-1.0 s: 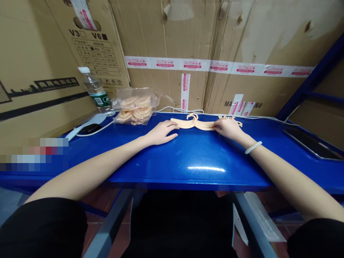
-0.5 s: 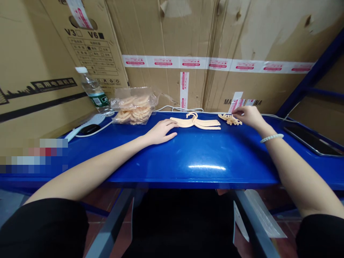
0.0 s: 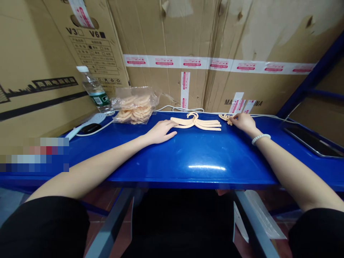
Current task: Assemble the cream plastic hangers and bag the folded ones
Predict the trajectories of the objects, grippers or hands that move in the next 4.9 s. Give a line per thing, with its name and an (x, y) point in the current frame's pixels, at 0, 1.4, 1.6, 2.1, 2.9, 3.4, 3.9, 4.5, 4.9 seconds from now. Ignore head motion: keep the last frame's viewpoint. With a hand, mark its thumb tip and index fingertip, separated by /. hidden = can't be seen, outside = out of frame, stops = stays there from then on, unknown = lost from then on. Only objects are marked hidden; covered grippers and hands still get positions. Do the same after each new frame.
cream plastic hanger: (194, 125) (191, 121) (191, 121) (192, 121) (189, 115) (190, 134) (193, 134) (191, 129) (190, 129)
cream hanger arm piece: (232, 120) (224, 114) (224, 114) (223, 114) (229, 106) (232, 131) (235, 136) (230, 133) (230, 133)
left hand: (176, 132)/(179, 126) (170, 127)/(174, 127) (170, 127)/(174, 127) (170, 127)/(174, 127) (171, 127)/(175, 125) (164, 132)/(169, 134) (170, 134)/(174, 136) (171, 130)/(174, 129) (175, 126)/(178, 123)
right hand: (230, 119)/(233, 121) (215, 122)/(219, 122) (214, 123)/(218, 122) (213, 122)/(217, 121) (217, 112)/(220, 111) (234, 132)/(234, 130) (234, 138)/(238, 136) (225, 127)/(222, 127) (208, 129)/(205, 130)

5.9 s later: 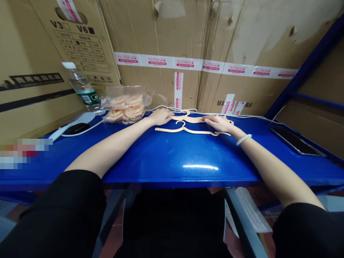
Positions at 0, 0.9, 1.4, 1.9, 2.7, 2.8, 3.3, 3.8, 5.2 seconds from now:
cream plastic hanger: (185, 118) (184, 119) (183, 120) (182, 119) (186, 114) (185, 113) (185, 115) (185, 116) (182, 129)
cream hanger arm piece: hidden (221, 119) (221, 118) (220, 115) (223, 110) (223, 111) (220, 114) (220, 111) (224, 134)
left hand: (172, 118)/(175, 117) (165, 121)/(168, 116) (161, 118)/(167, 117) (162, 121)/(165, 120) (166, 122)/(165, 122) (166, 122)/(164, 122) (165, 122)/(163, 123) (165, 121)/(163, 122) (158, 133)/(157, 133)
right hand: (204, 120)/(200, 121) (218, 118)/(220, 119) (220, 120)/(221, 121) (221, 117)/(223, 117) (213, 117)/(216, 116) (212, 118)/(215, 117) (212, 121)/(214, 120) (209, 118)/(214, 117) (221, 137)/(224, 135)

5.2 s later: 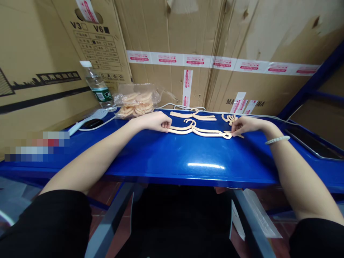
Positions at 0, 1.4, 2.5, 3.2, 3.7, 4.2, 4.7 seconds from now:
left hand: (166, 130)/(166, 130) (171, 131)/(174, 129) (171, 131)/(174, 129) (175, 131)/(175, 126) (174, 132)/(174, 130) (172, 130)/(173, 127) (169, 116)/(171, 116)
right hand: (231, 137)/(234, 135) (221, 133)/(221, 129) (225, 139)/(225, 134) (227, 121)/(229, 121) (229, 118)/(231, 120) (227, 120)/(228, 122) (215, 122)/(213, 117)

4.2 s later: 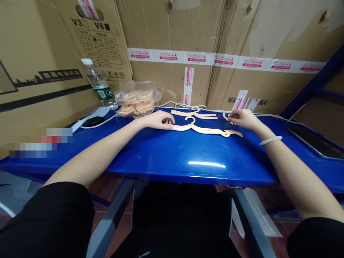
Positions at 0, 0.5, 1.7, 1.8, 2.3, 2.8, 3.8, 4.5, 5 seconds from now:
cream hanger arm piece: hidden hidden hidden hidden hidden hidden (233, 117) (223, 119) (222, 120)
left hand: (173, 128)/(174, 125) (170, 114)/(172, 114) (172, 116)/(175, 116) (171, 116)/(175, 116) (171, 117)/(175, 116) (173, 117)/(178, 116) (179, 117)/(184, 115) stops
right hand: (229, 119)/(229, 120) (216, 121)/(214, 116) (217, 122)/(214, 121) (217, 122)/(214, 121) (216, 122)/(216, 123) (215, 119)/(221, 120) (229, 118)/(233, 119) (229, 122)/(230, 125) (223, 121)/(221, 122)

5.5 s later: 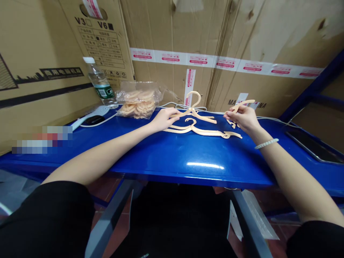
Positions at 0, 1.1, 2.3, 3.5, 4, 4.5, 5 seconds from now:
cream plastic hanger: (191, 111) (192, 107) (192, 128) stops
cream hanger arm piece: (240, 105) (232, 108) (233, 134) (233, 133) hidden hidden hidden
left hand: (180, 117)/(183, 116) (181, 117)/(184, 116) (175, 134)/(171, 133) (186, 129)/(187, 129) (179, 133)/(182, 125) (177, 131)/(180, 125) (177, 131)/(179, 125)
right hand: (224, 112)/(229, 112) (215, 114)/(222, 115) (233, 138)/(241, 136) (143, 148)/(142, 148) (212, 133)/(209, 128) (209, 133)/(205, 132) (209, 133)/(205, 132)

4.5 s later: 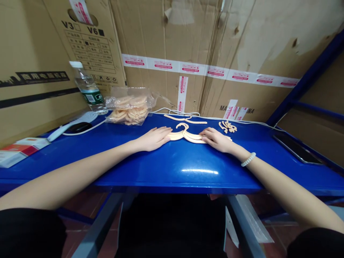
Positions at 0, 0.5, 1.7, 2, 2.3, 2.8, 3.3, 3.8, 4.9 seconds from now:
left hand: (170, 137)/(173, 130) (170, 137)/(172, 131) (169, 138)/(169, 138) (168, 136)/(168, 136) (166, 134)/(166, 134) (165, 133)/(167, 132) (175, 121)/(178, 117) (177, 120)/(177, 118) (171, 131)/(174, 133)
right hand: (202, 138)/(198, 137) (202, 138)/(198, 138) (222, 146)/(223, 143) (222, 139)/(223, 139) (221, 140)/(222, 139) (221, 131)/(222, 132) (204, 121)/(203, 119) (204, 124)/(204, 123) (222, 129)/(225, 131)

